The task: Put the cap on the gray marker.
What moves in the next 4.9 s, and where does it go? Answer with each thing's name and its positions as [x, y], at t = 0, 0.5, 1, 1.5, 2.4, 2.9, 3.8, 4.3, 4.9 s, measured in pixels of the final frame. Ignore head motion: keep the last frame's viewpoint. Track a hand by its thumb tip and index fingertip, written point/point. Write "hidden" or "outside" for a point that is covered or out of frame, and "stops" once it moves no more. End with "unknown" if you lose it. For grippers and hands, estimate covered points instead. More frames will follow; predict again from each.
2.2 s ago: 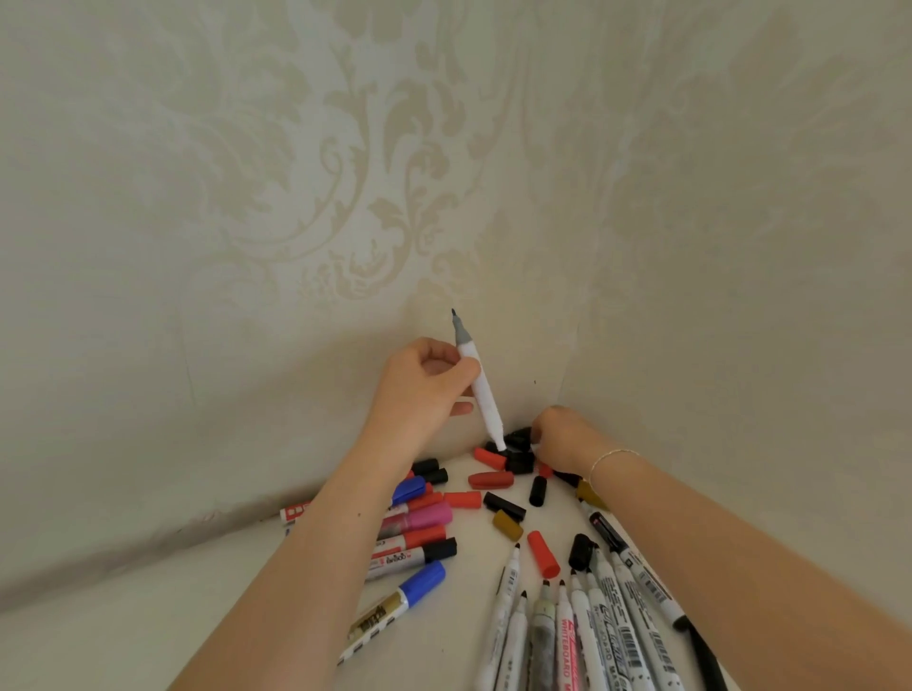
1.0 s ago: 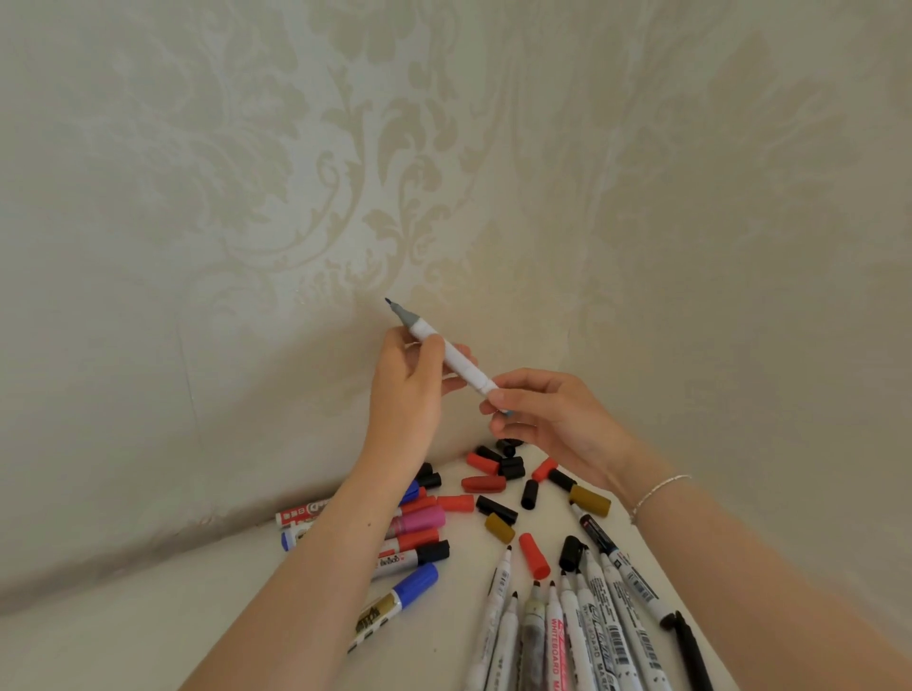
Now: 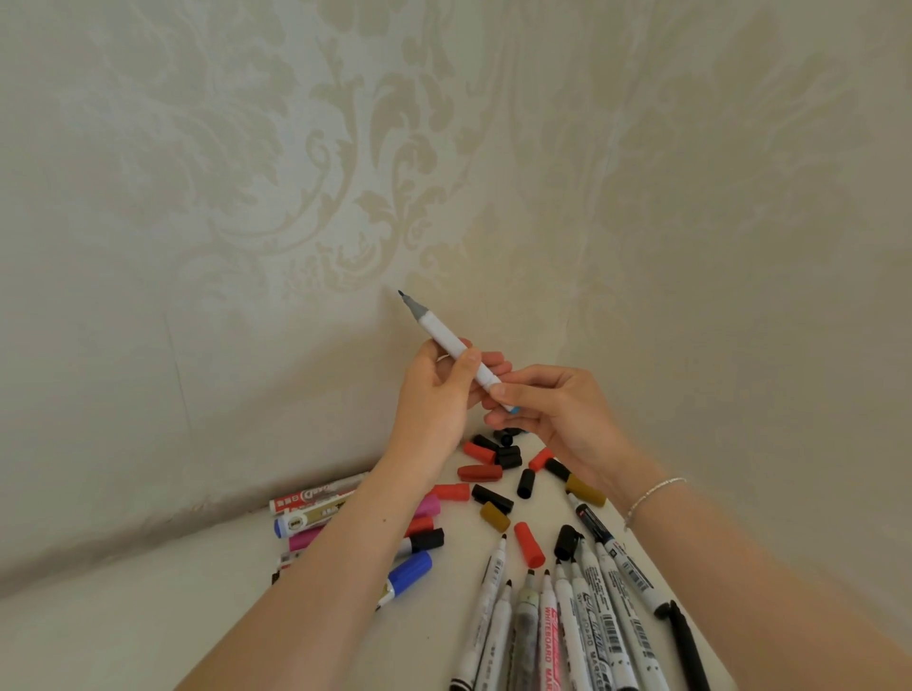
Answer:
white dual-tip marker with gray collar: [453, 346] [466, 350] [512, 363] [483, 376] [499, 367] [486, 363] [498, 369] [493, 368] [490, 367]
white cap with blue end: [504, 400] [520, 405] [503, 433] [466, 449] [468, 449] [459, 441] hidden hidden hidden
white cap with blue end: hidden hidden hidden [534, 423] [541, 379] [562, 284] [566, 285] [537, 294] [518, 303]
left hand: [471, 345]/[478, 341] [484, 348]/[493, 343] [519, 380]/[520, 367] [473, 387]/[501, 398] [505, 344]/[527, 372] [485, 346]/[514, 363] [497, 366]/[523, 374] [490, 365]/[517, 374] [497, 344]/[525, 352]
right hand: [494, 393]/[486, 388] [504, 397]/[505, 388] [497, 422]/[515, 415] [578, 424]/[567, 415] [540, 381]/[538, 382] [556, 286]/[539, 268] [570, 277]/[549, 268] [542, 282]/[533, 278] [521, 288]/[517, 287]

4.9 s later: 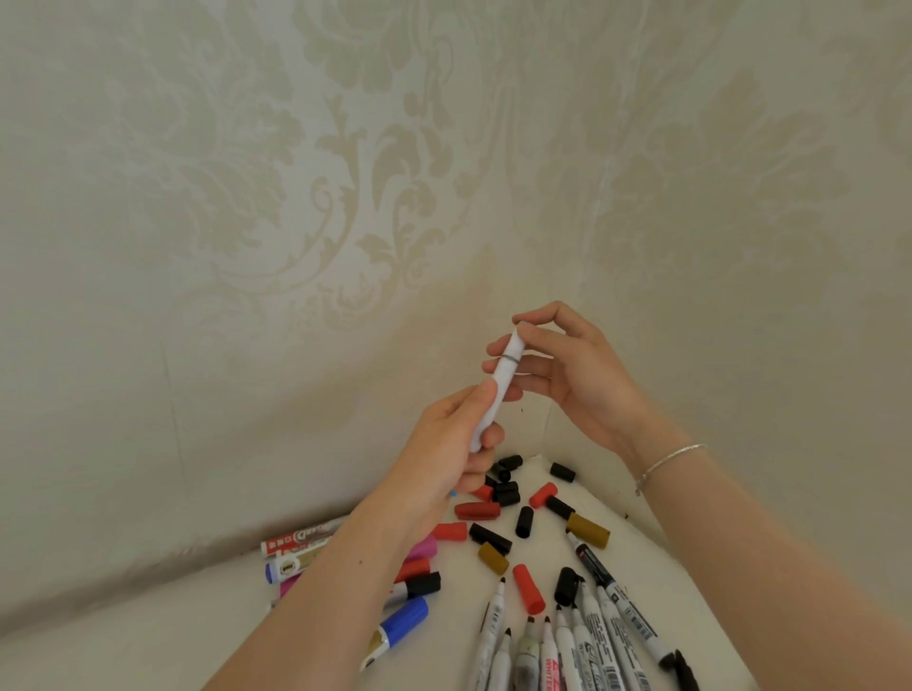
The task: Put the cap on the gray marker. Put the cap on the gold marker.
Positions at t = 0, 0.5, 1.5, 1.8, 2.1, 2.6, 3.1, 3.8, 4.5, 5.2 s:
white dual-tip marker with gray collar: [489, 406] [472, 393] [476, 409] [490, 431] [499, 405] [520, 390] [476, 467] [386, 541] stops
white cap with blue end: hidden [444, 479] [470, 473] [460, 483] [475, 473] [502, 457] [451, 531] hidden hidden [299, 571]
white cap with blue end: [516, 343] [495, 324] [483, 346] [527, 373] [530, 362] [536, 345] [504, 408] [431, 524] stops
long slim black cap: [490, 539] [490, 539] [490, 539] [490, 539] [490, 539] [490, 539] [490, 539] [490, 539] [487, 539] [534, 466]
left hand: [495, 383]/[523, 390] [478, 364]/[502, 372] [486, 402]/[509, 409] [486, 437]/[510, 439] [460, 402]/[498, 441] [523, 486]/[522, 452] [490, 488]/[484, 479] [361, 552]/[363, 504] [459, 573]/[442, 571] [518, 555]/[498, 583]
right hand: [518, 327]/[515, 326] [496, 312]/[495, 312] [464, 407]/[470, 347] [436, 503]/[461, 424] [460, 384]/[498, 430] [529, 322]/[533, 385] [496, 383]/[481, 388] [499, 516]/[487, 525] [475, 527]/[474, 537] [526, 454]/[517, 456]

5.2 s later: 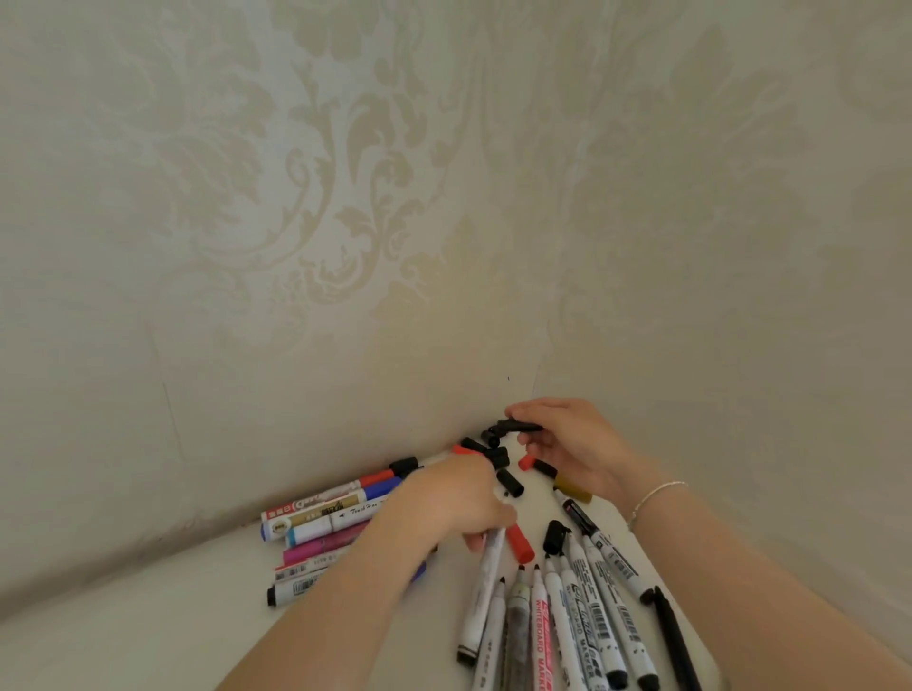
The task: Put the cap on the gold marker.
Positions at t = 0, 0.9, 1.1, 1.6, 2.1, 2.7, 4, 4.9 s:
white marker with black tip: [483, 587] [450, 391] [450, 400] [458, 490] [453, 513] [450, 498] [414, 474] [415, 465]
long slim black cap: [519, 426] [542, 376] [541, 445] [539, 504] [516, 508] stops
wide black cap: [554, 537] [554, 537] [554, 537] [554, 537] [552, 511] [545, 466] [501, 461] [498, 417]
left hand: [508, 511]/[489, 536] [484, 369]/[490, 364] [484, 377]/[491, 384] [503, 471]/[496, 487] [504, 499]/[503, 495] [508, 477]/[507, 484] [472, 449]/[476, 449] [472, 432]/[475, 438]
right hand: [512, 418]/[504, 420] [535, 363]/[547, 357] [527, 431]/[533, 421] [530, 491]/[531, 469] [544, 493]/[538, 475] [551, 451]/[548, 448] [512, 465]/[505, 449] [502, 413]/[503, 403]

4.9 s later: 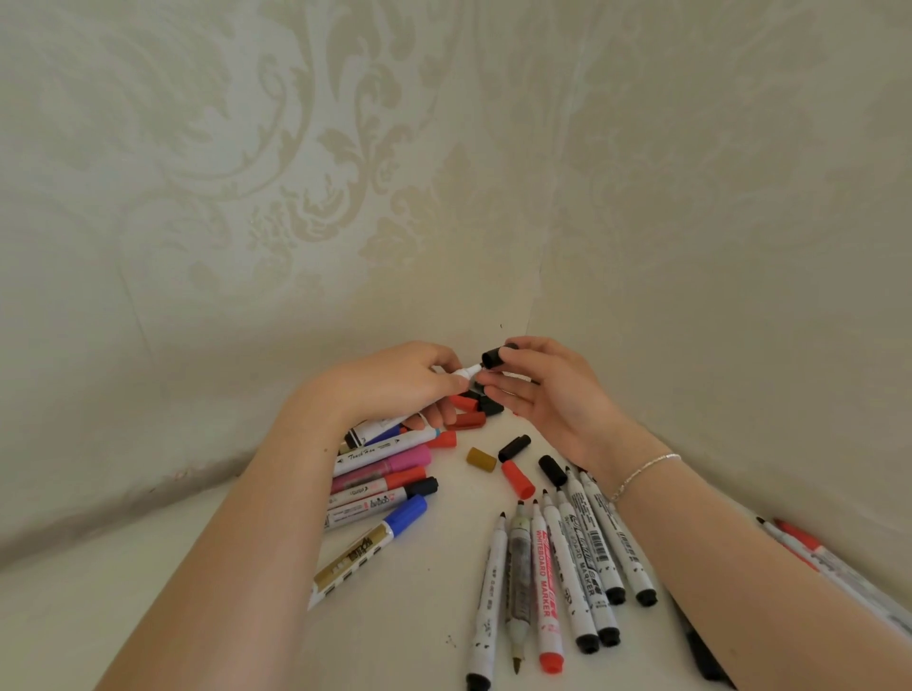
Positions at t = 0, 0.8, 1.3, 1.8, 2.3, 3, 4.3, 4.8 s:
white marker with black tip: [416, 403] [437, 373] [437, 379] [445, 409] [438, 397] [428, 379] [436, 381] [407, 353]
wide black cap: [497, 356] [496, 336] [499, 350] [499, 395] [487, 458] [435, 576] stops
small black cap: [542, 411] [542, 411] [542, 411] [531, 405] [518, 390] [505, 354] [488, 354] hidden
left hand: [469, 374]/[472, 381] [496, 340]/[487, 368] [497, 355]/[493, 370] [495, 397]/[488, 403] [485, 450]/[459, 468] [483, 361]/[484, 375] [483, 362]/[472, 382] [442, 329]/[428, 362]
right hand: [499, 354]/[500, 345] [503, 327]/[502, 326] [505, 340]/[503, 340] [543, 408]/[531, 401] [522, 395]/[503, 384] [508, 349]/[496, 347] [490, 338]/[492, 350] [505, 392]/[487, 380]

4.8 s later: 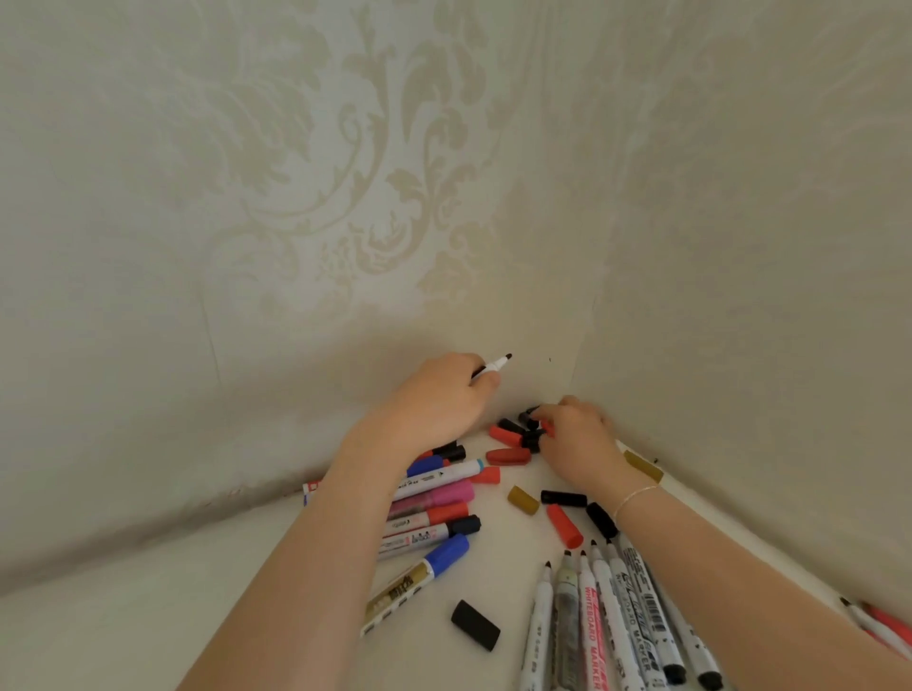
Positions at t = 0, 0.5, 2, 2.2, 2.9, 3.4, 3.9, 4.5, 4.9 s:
white marker with black tip: [456, 386] [455, 394] [449, 402] [447, 404] [442, 406] [452, 388] [447, 371] [461, 374] [457, 379]
thick black cap: [532, 442] [532, 442] [533, 444] [536, 440] [524, 392] [520, 355] [540, 346] [557, 353] [554, 368]
left hand: [493, 365]/[476, 396] [493, 376]/[475, 405] [482, 387]/[471, 410] [482, 389]/[472, 415] [480, 389]/[469, 415] [489, 369]/[492, 388] [484, 351]/[492, 369] [506, 356]/[512, 363] [501, 363]/[505, 377]
right hand: [552, 429]/[533, 414] [539, 417]/[534, 423] [546, 436]/[526, 426] [542, 440]/[531, 434] [532, 398]/[507, 386] [523, 344]/[511, 353] [541, 344]/[519, 339] [544, 341]/[555, 352] [548, 350]/[527, 362]

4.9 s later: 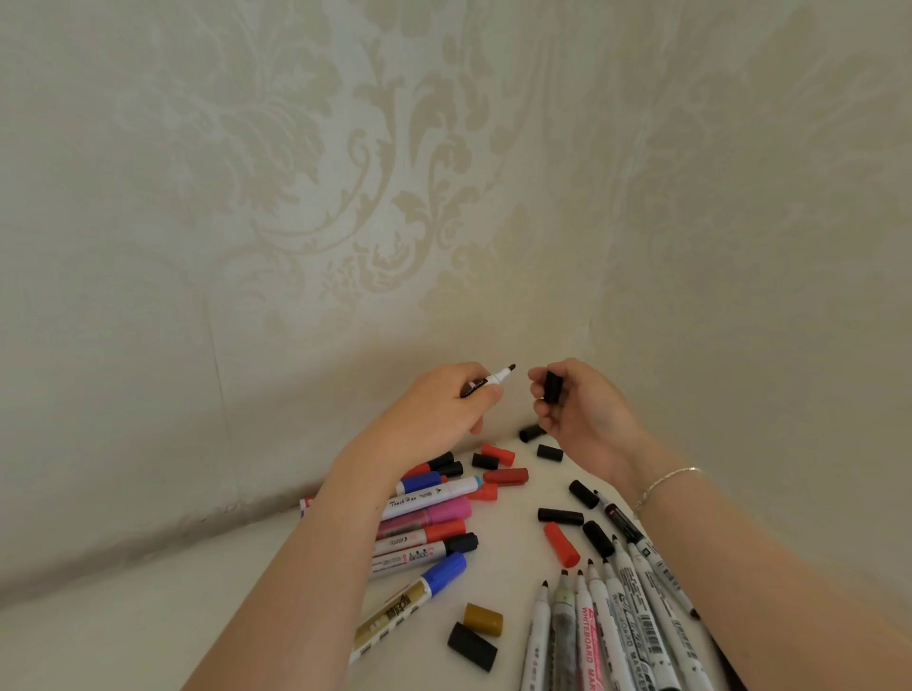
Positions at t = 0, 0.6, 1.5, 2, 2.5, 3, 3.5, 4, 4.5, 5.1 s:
white marker with black tip: [457, 396] [466, 407] [477, 401] [469, 426] [459, 425] [447, 445] [412, 437] [408, 436] [408, 434] [428, 439]
thick black cap: [553, 386] [529, 375] [526, 376] [541, 405] [523, 413] [512, 434] [525, 513] stops
short black cap: [440, 460] [440, 460] [440, 460] [440, 460] [440, 460] [440, 460] [440, 460] [442, 458] [499, 403] [514, 372]
left hand: [501, 381]/[504, 395] [508, 393]/[519, 395] [523, 381]/[523, 406] [523, 412]/[515, 431] [513, 417]/[511, 422] [496, 438]/[474, 458] [451, 430]/[449, 446] [450, 416]/[456, 416] [449, 402]/[466, 419] [474, 409]/[489, 421]
right hand: [547, 368]/[526, 380] [537, 355]/[521, 370] [529, 350]/[531, 368] [536, 376]/[540, 396] [545, 392]/[528, 408] [514, 422]/[504, 424] [498, 474]/[490, 474] [452, 468]/[457, 462] [499, 401]/[481, 397] [513, 371]/[509, 362]

